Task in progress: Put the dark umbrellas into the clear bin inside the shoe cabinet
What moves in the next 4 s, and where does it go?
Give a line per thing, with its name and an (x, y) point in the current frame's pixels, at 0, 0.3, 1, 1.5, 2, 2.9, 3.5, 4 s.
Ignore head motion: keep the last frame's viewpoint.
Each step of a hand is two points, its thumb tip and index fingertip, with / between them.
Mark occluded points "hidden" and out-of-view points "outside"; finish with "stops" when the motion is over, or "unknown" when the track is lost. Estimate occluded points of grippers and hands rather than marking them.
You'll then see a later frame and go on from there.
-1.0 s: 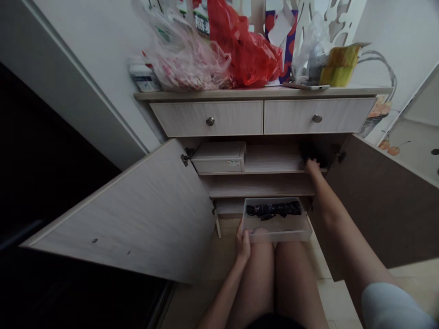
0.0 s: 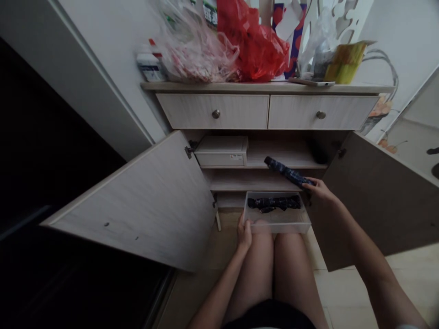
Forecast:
navy patterned folded umbrella: (288, 173) (276, 206) (272, 213) stops
dark blue folded umbrella: (318, 152) (318, 152) (318, 152) (317, 151) (313, 152) (278, 214) (275, 219) (276, 220)
right hand: (300, 184)/(300, 180) (297, 211)/(292, 203) (294, 216)/(287, 209) (311, 165)/(315, 159) (312, 164)/(314, 159) (303, 214)/(301, 212) (298, 219)/(296, 220) unknown

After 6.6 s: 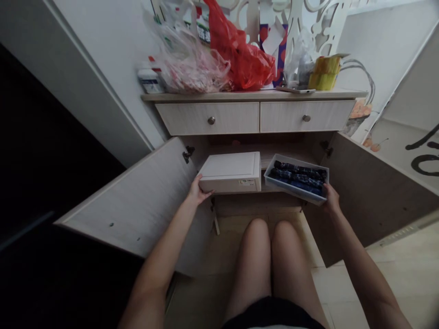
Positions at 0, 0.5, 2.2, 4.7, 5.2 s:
black folded umbrella: (300, 170) (288, 172) hidden hidden hidden
navy patterned folded umbrella: (298, 177) (288, 180) hidden hidden hidden
white plastic drawer case: (230, 173) (230, 178) (262, 160) (260, 147) (260, 147)
left hand: (202, 176)/(204, 175) (202, 180)/(203, 179) (245, 167)/(242, 169) (238, 165)/(239, 167) unknown
right hand: (322, 184)/(322, 181) (314, 180)/(312, 178) (290, 145)/(280, 151) (288, 170)/(290, 169) unknown

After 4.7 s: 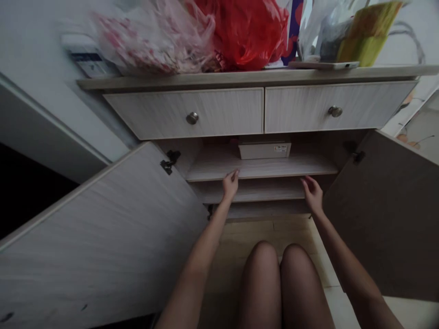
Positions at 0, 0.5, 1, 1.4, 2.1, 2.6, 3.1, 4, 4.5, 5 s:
left cabinet door: (110, 245) (110, 245) (131, 239) (181, 220) (214, 195) (217, 189) (217, 186) (217, 186) (211, 197) (211, 197)
right cabinet door: (391, 218) (391, 218) (396, 220) (361, 213) (321, 188) (314, 184) (315, 182) (315, 183) (322, 192) (322, 192)

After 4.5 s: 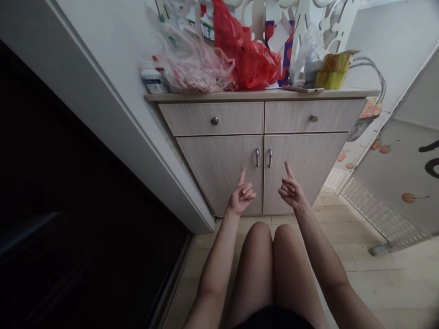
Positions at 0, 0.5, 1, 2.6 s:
left cabinet door: (224, 175) (224, 175) (224, 175) (214, 191)
right cabinet door: (302, 173) (302, 173) (302, 173) (322, 183)
left hand: (248, 183)/(246, 169) (252, 186)/(252, 174) (254, 165)/(254, 165) (223, 205)/(223, 204)
right hand: (282, 180)/(284, 162) (283, 182)/(280, 170) (272, 164)/(274, 160) (312, 200)/(311, 197)

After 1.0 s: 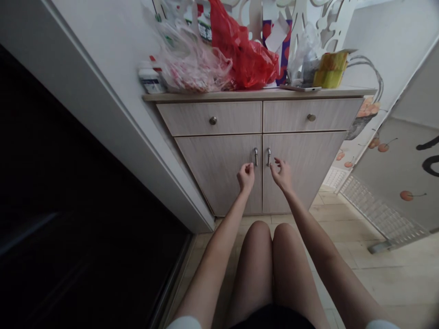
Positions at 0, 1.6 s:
left cabinet door: (223, 175) (212, 190)
right cabinet door: (300, 171) (319, 182)
left hand: (253, 164)/(253, 164) (222, 205)/(222, 203)
right hand: (270, 163)/(272, 159) (310, 198)/(309, 195)

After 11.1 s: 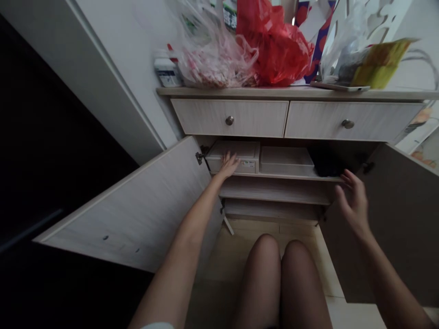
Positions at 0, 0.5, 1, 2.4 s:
left cabinet door: (151, 208) (151, 208) (195, 214) (237, 181)
right cabinet door: (391, 224) (391, 224) (388, 225) (325, 185)
left hand: (240, 157)/(237, 152) (67, 271)/(47, 253) (170, 244)/(164, 238) (275, 169)/(274, 168)

